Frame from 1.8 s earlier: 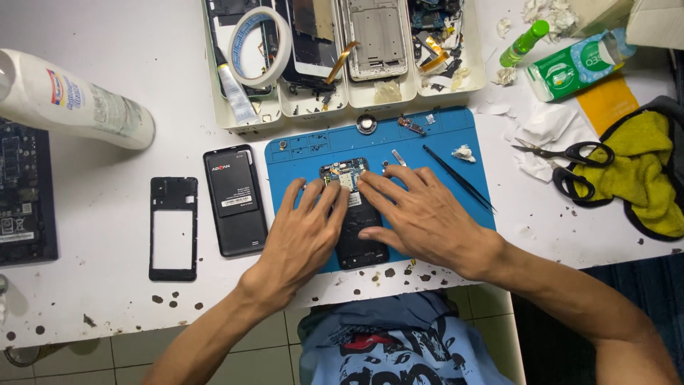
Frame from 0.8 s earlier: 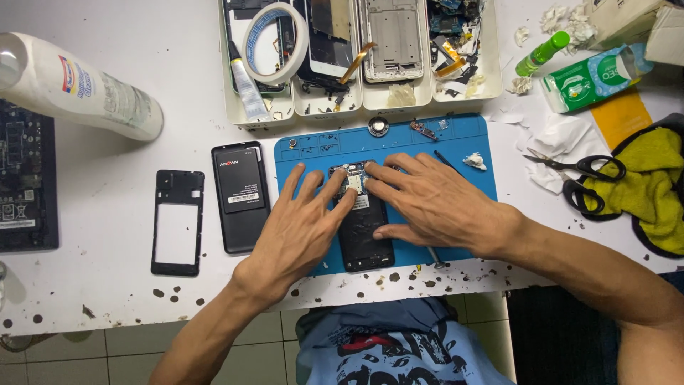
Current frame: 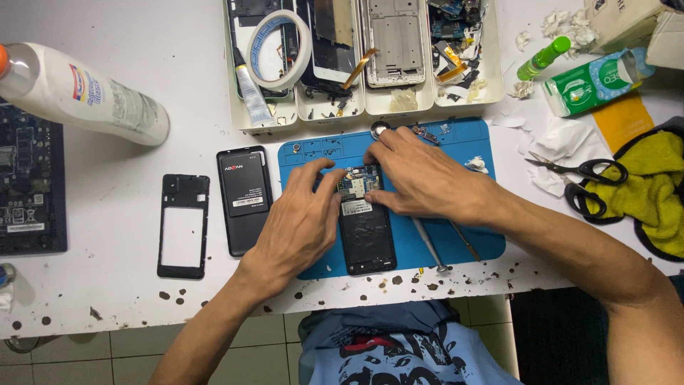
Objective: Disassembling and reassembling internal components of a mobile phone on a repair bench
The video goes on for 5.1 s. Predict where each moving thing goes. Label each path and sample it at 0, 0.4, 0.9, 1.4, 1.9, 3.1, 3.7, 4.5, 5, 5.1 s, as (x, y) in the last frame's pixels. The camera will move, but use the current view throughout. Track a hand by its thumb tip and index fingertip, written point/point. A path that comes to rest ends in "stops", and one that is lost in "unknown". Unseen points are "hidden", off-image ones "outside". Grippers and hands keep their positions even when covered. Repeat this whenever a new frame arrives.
small black part with copper flex cable: (426, 135) (426, 135) (426, 135) (426, 135) (426, 135) (429, 133) (431, 140) (500, 76) (403, 156) (401, 156)
left hand: (329, 195)/(346, 173) (350, 198)/(349, 177) (349, 200)/(350, 157) (352, 205)/(356, 180) (349, 201)/(352, 178) (353, 194)/(353, 175) (352, 195)/(353, 176) (355, 192)/(348, 175) (321, 161)/(297, 183) (314, 159)/(291, 184)
right hand: (365, 198)/(371, 162) (368, 198)/(371, 163) (367, 202)/(373, 163) (374, 201)/(373, 175) (371, 201)/(373, 173) (428, 139)/(429, 130) (446, 127)/(438, 122) (506, 77)/(508, 56) (416, 160)/(403, 148) (417, 161)/(403, 143)

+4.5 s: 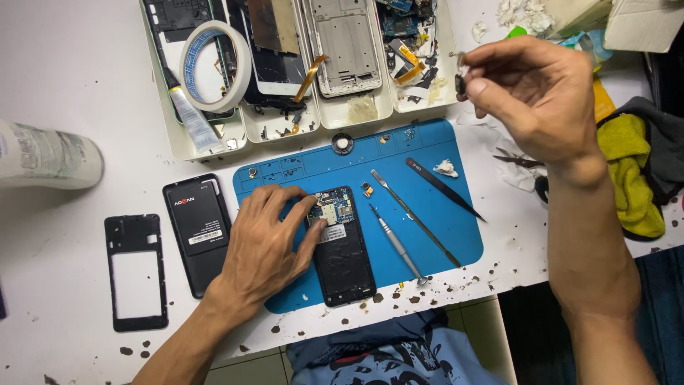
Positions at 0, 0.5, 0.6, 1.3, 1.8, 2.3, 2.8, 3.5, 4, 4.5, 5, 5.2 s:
small black part with copper flex cable: (461, 81) (369, 172) (367, 173) (370, 172) stops
small camera module with gold connector: (367, 189) (367, 189) (367, 189) (367, 189) (365, 188) (347, 168) stops
tiny black camera module: hidden (281, 222) (281, 222) (281, 222) (281, 222) (277, 216) (286, 210) (319, 218) (312, 200) (322, 198) stops
left hand: (322, 218)/(313, 200) (278, 193)/(256, 220) (270, 193)/(249, 222) (252, 187)/(224, 222) (277, 227)/(279, 212) (273, 218)/(283, 212) (283, 215)/(296, 203) (311, 213)/(310, 203) (299, 206)/(307, 195) (314, 213)/(325, 199) stops
right hand: (467, 82)/(466, 60) (383, 175)/(368, 164) (384, 177)/(368, 159) (385, 183)/(383, 170) (369, 192)/(369, 187) (349, 170)/(350, 168) (346, 186)/(341, 180) (326, 214)/(315, 211) (328, 193)/(317, 188) (336, 193)/(326, 187) (340, 194)/(331, 191) (342, 197)/(335, 197)

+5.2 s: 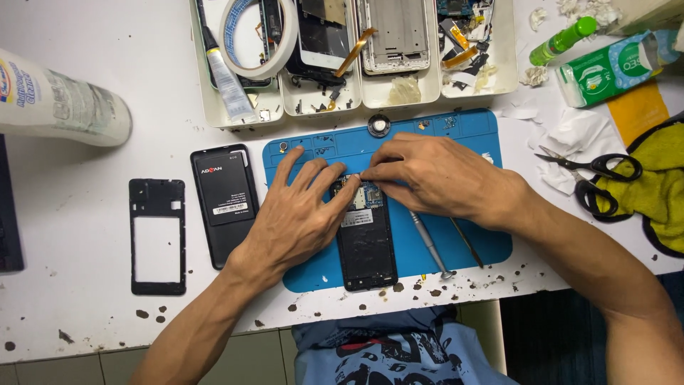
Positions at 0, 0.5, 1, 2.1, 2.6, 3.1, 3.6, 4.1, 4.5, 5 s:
left hand: (348, 197)/(358, 179) (348, 196)/(356, 180) (348, 195)/(354, 181) (314, 172)/(324, 149) (310, 173)/(323, 159) (312, 172)/(325, 165) (313, 191)/(336, 182) (319, 204)/(349, 201) (317, 209)/(348, 205) (320, 202)/(346, 206)
right hand: (377, 181)/(370, 180) (380, 183)/(372, 180) (366, 176)/(367, 177) (432, 124)/(440, 120) (432, 128)/(431, 118) (426, 121)/(428, 116) (443, 130)/(437, 124) (378, 221)/(377, 200) (380, 220)/(376, 200) (379, 201)/(373, 182)

